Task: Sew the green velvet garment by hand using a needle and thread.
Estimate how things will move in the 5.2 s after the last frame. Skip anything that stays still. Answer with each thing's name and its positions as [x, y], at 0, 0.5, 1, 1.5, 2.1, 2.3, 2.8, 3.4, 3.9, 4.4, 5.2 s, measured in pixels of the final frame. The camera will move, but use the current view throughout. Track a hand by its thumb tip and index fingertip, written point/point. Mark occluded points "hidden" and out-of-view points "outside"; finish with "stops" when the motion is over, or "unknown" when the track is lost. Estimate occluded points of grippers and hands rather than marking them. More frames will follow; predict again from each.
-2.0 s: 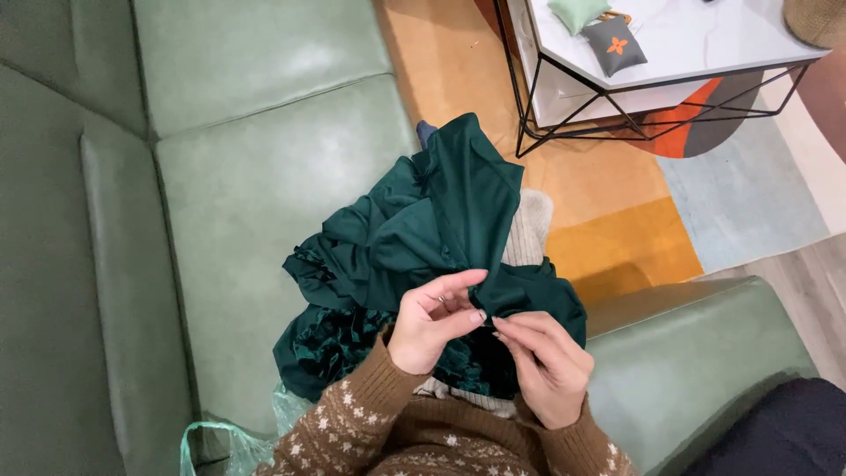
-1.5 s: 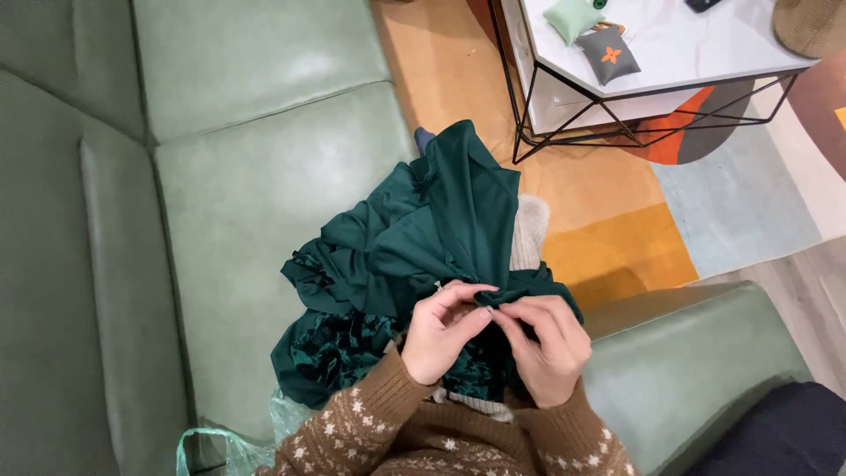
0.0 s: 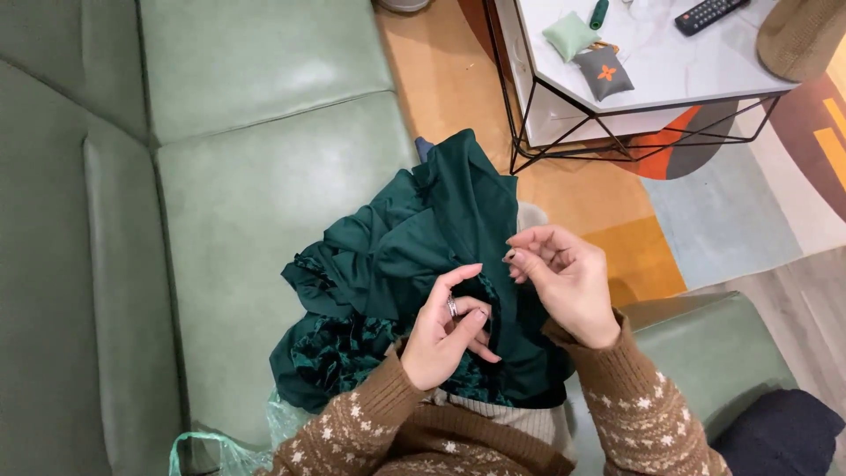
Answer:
sewing needle with thread: [506, 254] [511, 300] [489, 317] [483, 316] [482, 316] [482, 317] [480, 318] [478, 321] [479, 321] [477, 328] [477, 339]
left hand: [479, 314]/[477, 269] [485, 316]/[488, 276] [476, 311]/[474, 281] [476, 315]/[476, 287] [477, 317]/[472, 282] [477, 318]/[476, 291] [477, 321]/[476, 292] [476, 323]/[472, 291] [478, 321]/[469, 280] [465, 308]/[448, 270] [467, 322]/[445, 272]
right hand: [517, 251]/[516, 241] [518, 303]/[516, 288] [497, 329]/[494, 319] [495, 340]/[490, 318] [501, 338]/[492, 319] [496, 337]/[491, 317] [495, 335]/[488, 318] [487, 334]/[485, 321] [485, 329]/[485, 320] [517, 345]/[506, 322] [473, 288]/[476, 287]

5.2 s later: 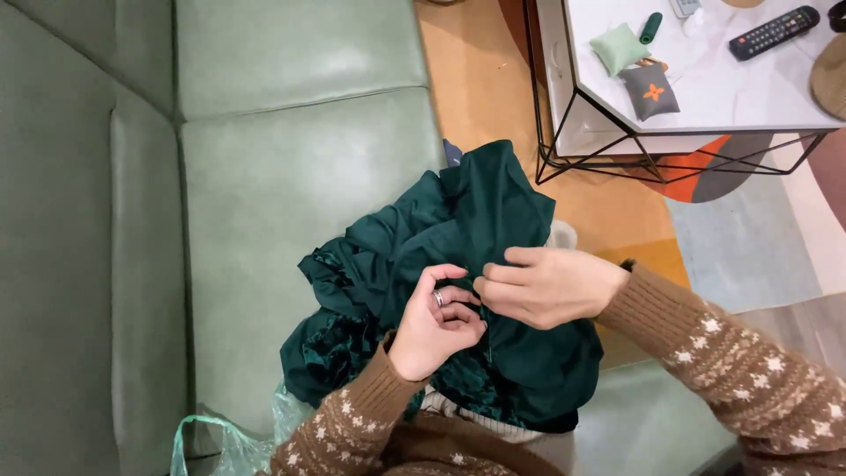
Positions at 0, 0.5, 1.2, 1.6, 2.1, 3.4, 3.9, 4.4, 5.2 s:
sewing needle with thread: [489, 349] [492, 349] [498, 323] [495, 325] stops
left hand: [481, 330]/[463, 277] [486, 328]/[485, 308] [486, 316]/[484, 289] stops
right hand: [496, 301]/[497, 299] [495, 307]/[493, 299] [508, 345]/[500, 329] [502, 346]/[498, 329] [504, 347]/[499, 325] [502, 343]/[498, 326] [489, 346]/[497, 326] [490, 344]/[497, 324] [493, 335]/[495, 323]

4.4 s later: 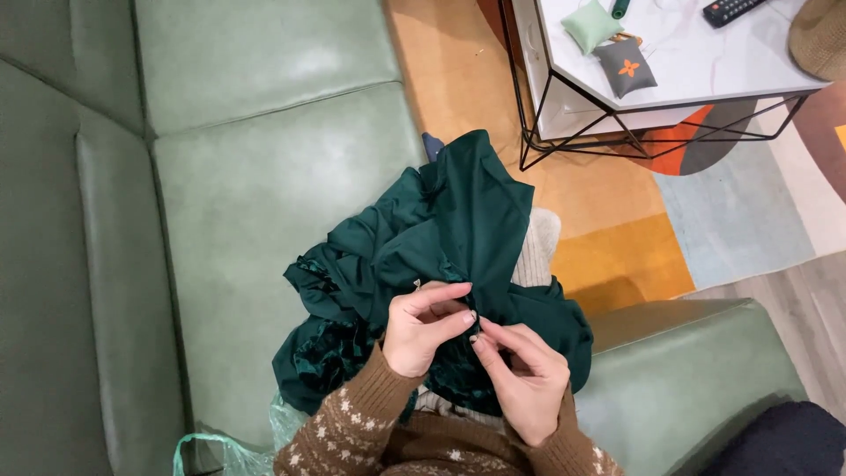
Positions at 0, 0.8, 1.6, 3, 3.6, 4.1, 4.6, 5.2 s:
green velvet garment: [426, 274] [424, 273] [424, 275] [417, 273] [418, 275] [422, 274] [428, 272] [407, 294]
sewing needle with thread: [477, 319] [474, 317] [480, 309] [521, 233] [506, 243] [633, 128] [645, 87] hidden
left hand: [471, 318]/[468, 287] [470, 315]/[467, 289] [477, 315]/[474, 288] [492, 314]/[471, 269] [489, 327]/[474, 265] [470, 317]/[475, 272] [456, 300]/[469, 297] [507, 329]/[518, 324]
right hand: [476, 342]/[481, 321] [477, 333]/[478, 320] [482, 309]/[488, 310] [528, 224]/[525, 231] [512, 244]/[513, 236] [644, 124]/[635, 120] [648, 97]/[644, 81] [532, 334]/[538, 286]

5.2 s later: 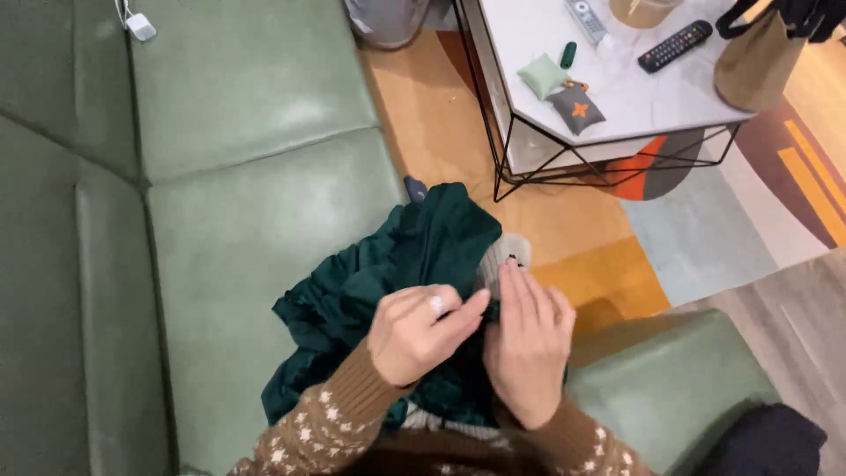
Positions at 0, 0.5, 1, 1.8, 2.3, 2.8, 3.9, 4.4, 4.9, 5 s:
green velvet garment: [390, 284] [404, 409] [402, 385] [402, 389] [401, 388] [401, 386] [416, 385] [425, 361] [422, 335] [420, 332]
left hand: [477, 303]/[485, 295] outside/[143, 474] [344, 320]/[357, 300] [475, 349]/[464, 349] [453, 333]/[455, 333] [454, 333]/[456, 333] [513, 357]/[486, 346] [457, 320]/[472, 295] [418, 308]/[414, 266] [416, 307]/[409, 265]
right hand: [503, 314]/[503, 269] [701, 389]/[729, 310] [585, 345]/[587, 314] [550, 348]/[551, 352] [503, 331]/[505, 325] [496, 326]/[500, 324] [829, 396]/[799, 419] unknown

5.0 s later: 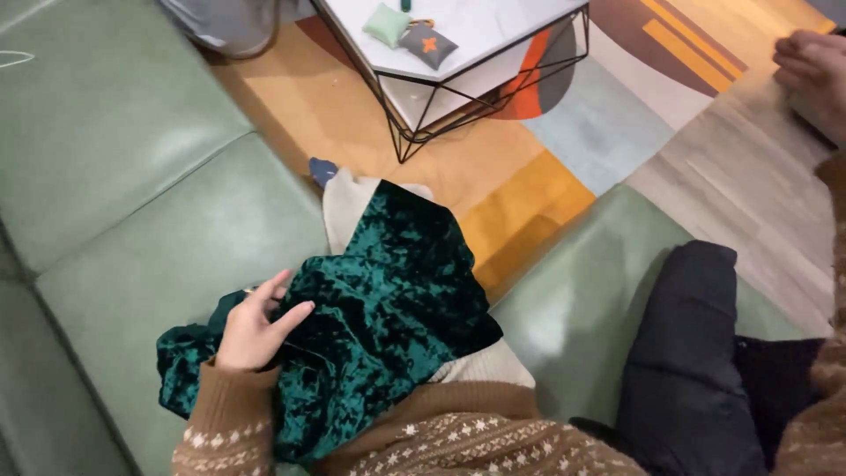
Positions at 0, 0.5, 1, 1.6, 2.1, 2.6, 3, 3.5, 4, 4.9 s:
green velvet garment: [354, 324] [327, 297] [327, 297] [327, 297] [327, 297] [359, 317] [355, 322] [367, 331] [357, 353] [366, 356]
left hand: [307, 307]/[291, 269] [588, 126]/[551, 85] [557, 141]/[567, 146] [537, 180]/[539, 144] [316, 240]/[318, 215] [263, 271]/[275, 254] [254, 303]/[260, 308] [185, 313]/[213, 327] [184, 324]/[207, 315] [190, 328]/[207, 301]
right hand: [796, 50]/[802, 50] [624, 85]/[568, 90] [658, 78]/[637, 77] [845, 277]/[821, 275] [741, 225]/[754, 215] [333, 254]/[311, 221] [330, 251]/[330, 247] [461, 222]/[458, 201] [219, 339]/[242, 343] [230, 347]/[232, 331]

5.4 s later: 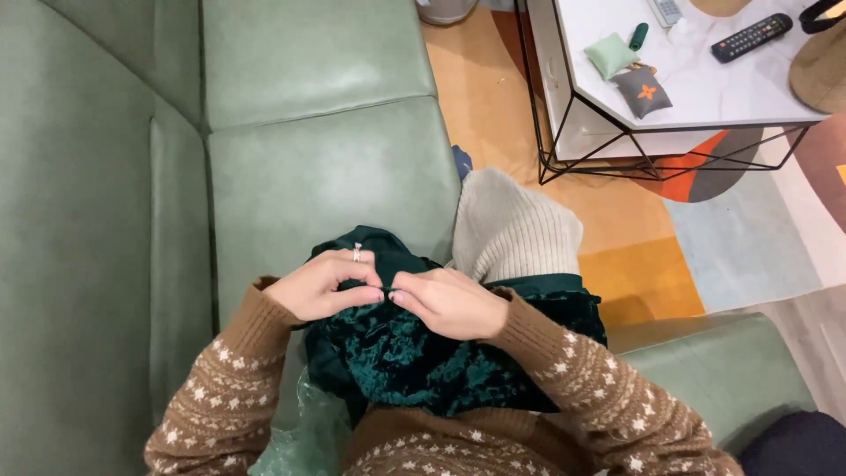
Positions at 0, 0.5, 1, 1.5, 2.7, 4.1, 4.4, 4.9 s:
green velvet garment: [436, 349] [438, 327] [466, 329] [483, 336] [483, 320] [458, 320] [447, 323] [429, 322]
left hand: [381, 291]/[374, 298] [314, 226]/[311, 239] [355, 230]/[353, 235] [618, 367]/[572, 355] [441, 247]/[432, 263] [289, 223]/[283, 232] [271, 222]/[262, 234] [282, 198]/[282, 251]
right hand: [400, 292]/[398, 299] [574, 337]/[562, 341] [647, 328]/[640, 327] [648, 390]/[655, 402] [557, 299]/[548, 267] [628, 289]/[623, 293] [633, 294]/[630, 309] [400, 254]/[384, 230]

